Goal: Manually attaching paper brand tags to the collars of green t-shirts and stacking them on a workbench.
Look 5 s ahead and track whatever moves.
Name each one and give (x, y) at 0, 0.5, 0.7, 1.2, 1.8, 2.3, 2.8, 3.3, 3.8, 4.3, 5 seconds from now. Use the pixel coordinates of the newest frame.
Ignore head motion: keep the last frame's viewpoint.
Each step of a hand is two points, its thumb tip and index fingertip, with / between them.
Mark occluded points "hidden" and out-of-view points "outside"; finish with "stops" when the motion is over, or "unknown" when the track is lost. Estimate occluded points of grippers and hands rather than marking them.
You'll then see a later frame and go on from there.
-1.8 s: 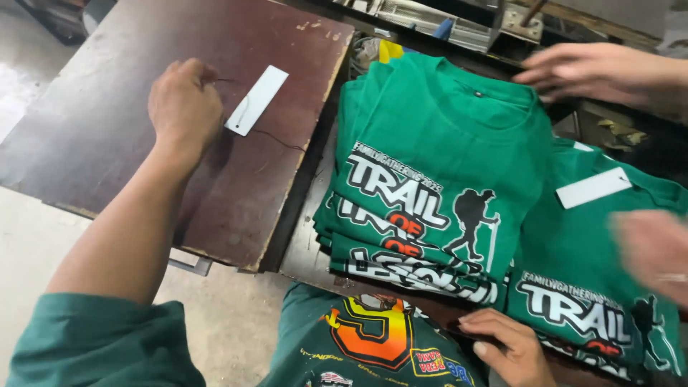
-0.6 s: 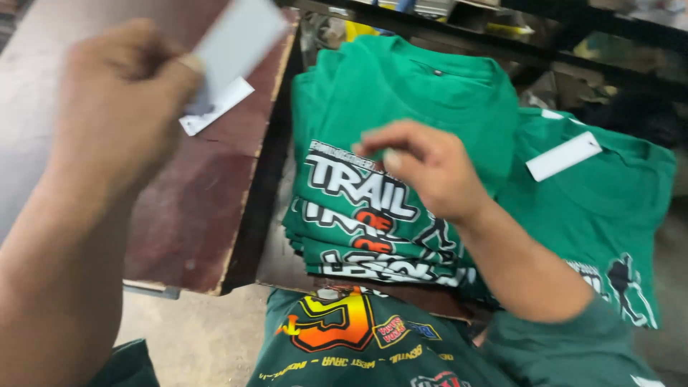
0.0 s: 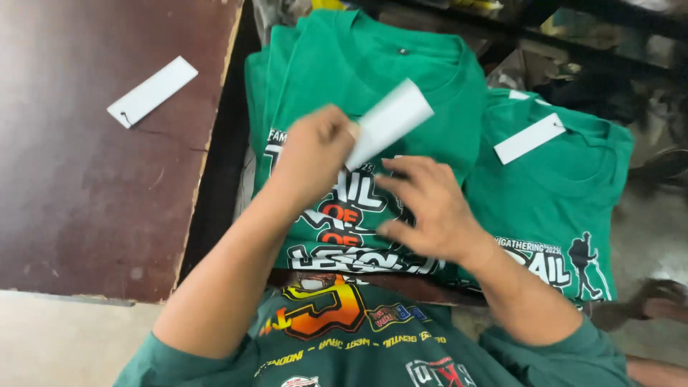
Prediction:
white paper tag with black string: (387, 121) (374, 180) (374, 180) (374, 180) (379, 219) (375, 216) (374, 218) (368, 220) (364, 207) stops
folded green printed t-shirt: (378, 120) (378, 120) (373, 130) (374, 139) (372, 151) (375, 148) (375, 148) (375, 148) (375, 148) (375, 148) (376, 155)
left hand: (343, 126)/(343, 132) (287, 181)/(264, 167) (281, 179)/(261, 186) (276, 197)/(267, 220) (344, 214)/(330, 194) (365, 183)/(361, 170) (392, 156)/(390, 144) (336, 99)/(334, 100) (364, 77)/(369, 62) (372, 92)/(377, 83) (372, 58)/(369, 59)
right hand: (379, 219)/(384, 174) (382, 263)/(385, 215) (389, 245)/(389, 210) (417, 225)/(411, 213) (410, 199)/(407, 184) (394, 165)/(396, 176) (389, 151)/(382, 159) (377, 209)/(387, 194) (397, 91)/(397, 76) (381, 86)/(383, 91) (407, 63)/(408, 55)

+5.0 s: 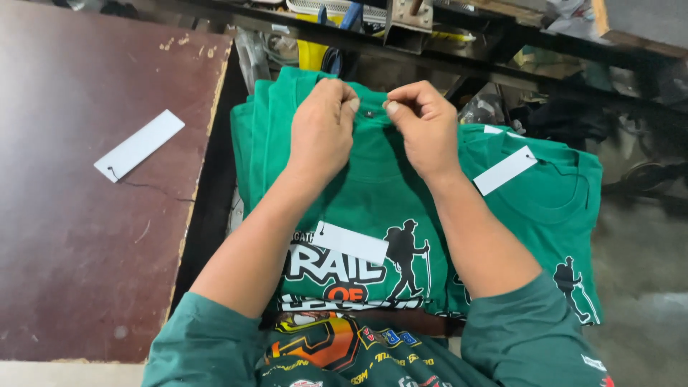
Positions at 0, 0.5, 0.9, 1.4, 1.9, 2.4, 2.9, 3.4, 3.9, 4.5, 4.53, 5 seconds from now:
right hand: (388, 107)/(388, 101) (369, 113)/(376, 113) (378, 97)/(384, 107) (374, 115)/(378, 111) (379, 111)/(382, 112) stops

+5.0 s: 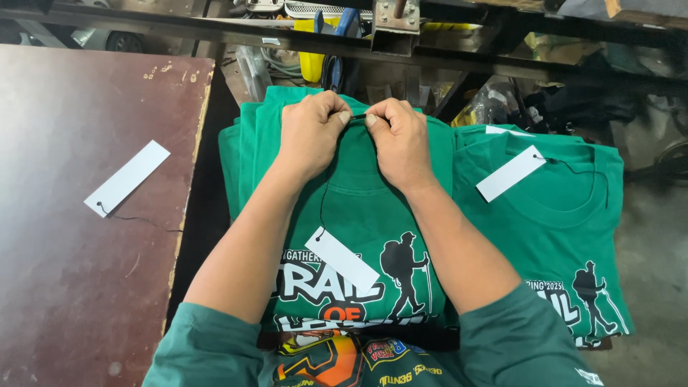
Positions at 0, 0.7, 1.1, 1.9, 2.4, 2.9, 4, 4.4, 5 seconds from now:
right hand: (369, 116)/(369, 119) (370, 115)/(370, 118) (369, 115)/(368, 118) (364, 120)/(366, 118) (353, 114)/(355, 113) (364, 116)/(370, 121) (366, 126)/(364, 129) (362, 115)/(366, 122) (363, 119)/(362, 121)

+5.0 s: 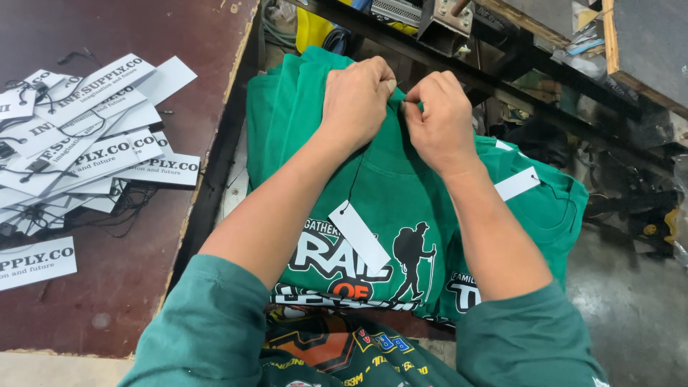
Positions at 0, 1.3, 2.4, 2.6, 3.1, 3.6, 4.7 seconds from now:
left hand: (386, 83)/(387, 92) (390, 90)/(390, 96) (389, 96)/(389, 99) (388, 97)/(388, 100) (390, 96)/(389, 102) (394, 96)/(393, 102) (395, 93)/(393, 99)

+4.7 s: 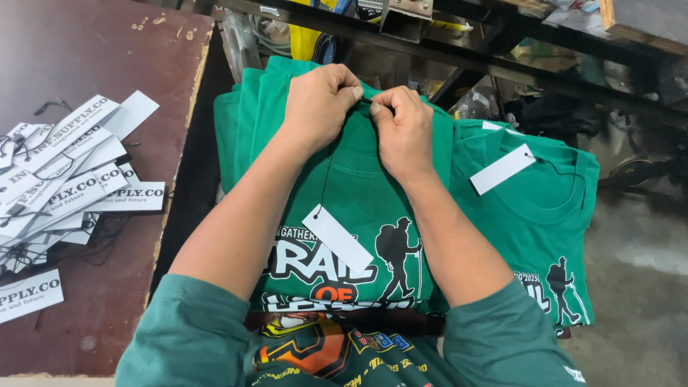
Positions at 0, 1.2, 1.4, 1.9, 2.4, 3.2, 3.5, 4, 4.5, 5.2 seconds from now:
right hand: (375, 106)/(376, 111) (376, 107)/(376, 112) (378, 105)/(376, 110) (379, 106)/(378, 110) (381, 104)/(378, 108) (379, 102)/(378, 109) (379, 102)/(378, 109) (378, 103)/(377, 108) (377, 94)/(379, 104) (375, 86)/(385, 104)

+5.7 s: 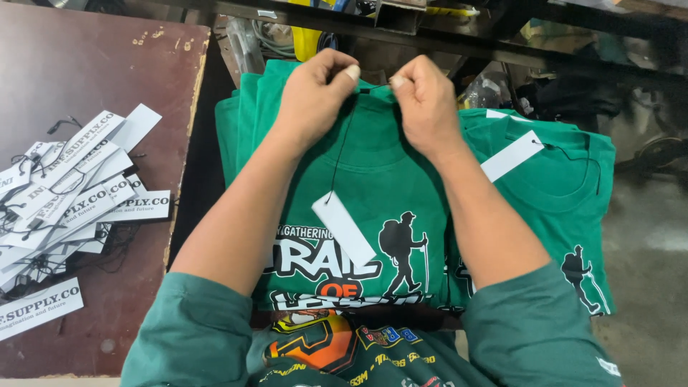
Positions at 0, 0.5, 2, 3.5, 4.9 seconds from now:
white paper tag with black string: (344, 229) (356, 136) (359, 152) (558, 160) (515, 226)
folded green printed t-shirt: (355, 188) (355, 188) (361, 185) (553, 206) (478, 207)
left hand: (354, 74)/(357, 74) (365, 129)/(358, 100) (374, 262)/(380, 249) (501, 294)/(519, 269) outside
right hand: (400, 79)/(401, 88) (505, 105)/(506, 115) (509, 155)/(490, 129) (624, 154)/(658, 114) (278, 124)/(264, 108)

